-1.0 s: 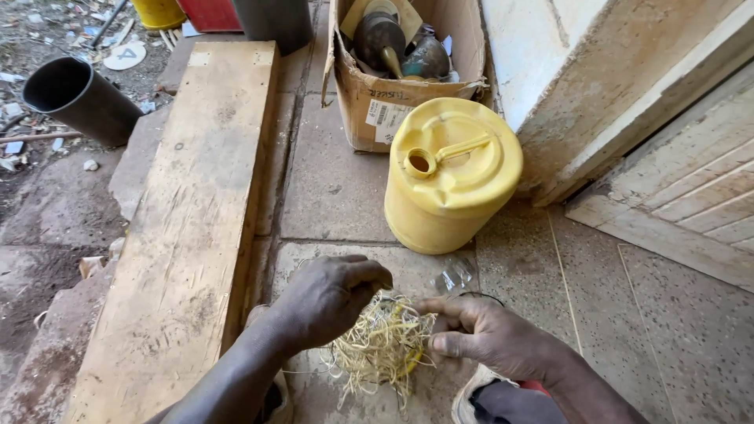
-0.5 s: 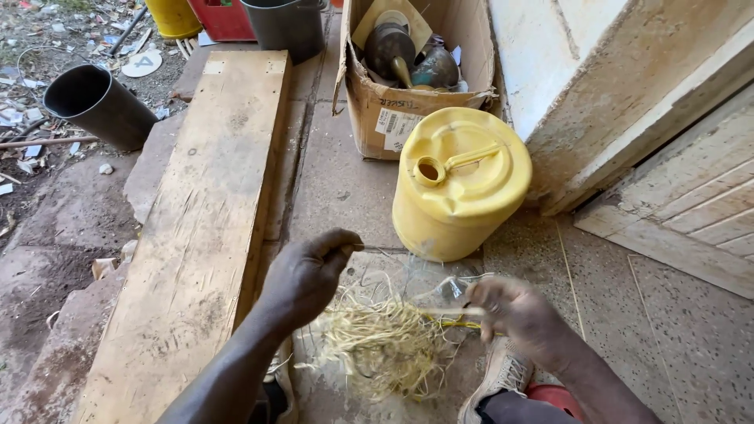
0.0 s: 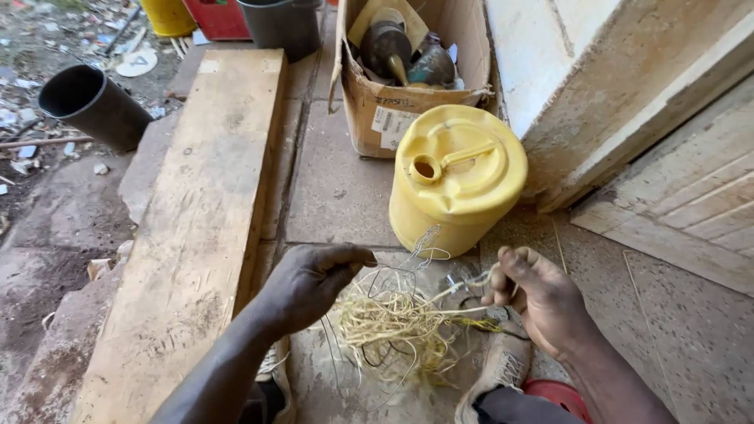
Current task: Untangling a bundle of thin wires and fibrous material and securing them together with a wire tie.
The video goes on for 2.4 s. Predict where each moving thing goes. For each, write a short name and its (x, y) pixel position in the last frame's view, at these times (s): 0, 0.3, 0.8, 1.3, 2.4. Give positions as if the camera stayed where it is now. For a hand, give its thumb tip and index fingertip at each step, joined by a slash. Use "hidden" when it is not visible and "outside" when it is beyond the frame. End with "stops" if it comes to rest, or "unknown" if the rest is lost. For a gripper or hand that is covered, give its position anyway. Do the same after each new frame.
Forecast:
tangled bundle of pale fibres and wires: (392, 330) (403, 336) (396, 331) (377, 355) (403, 346)
thin dark wire tie: (384, 267) (385, 264) (371, 254) (347, 244) (293, 200)
left hand: (357, 265)/(372, 262) (356, 268)/(373, 264) (350, 259)/(365, 251) (331, 238)/(346, 234) (299, 211)/(308, 220)
right hand: (510, 259)/(508, 271) (511, 261)/(509, 264) (493, 280)/(483, 269) (481, 349)/(486, 362) (477, 328)/(468, 320)

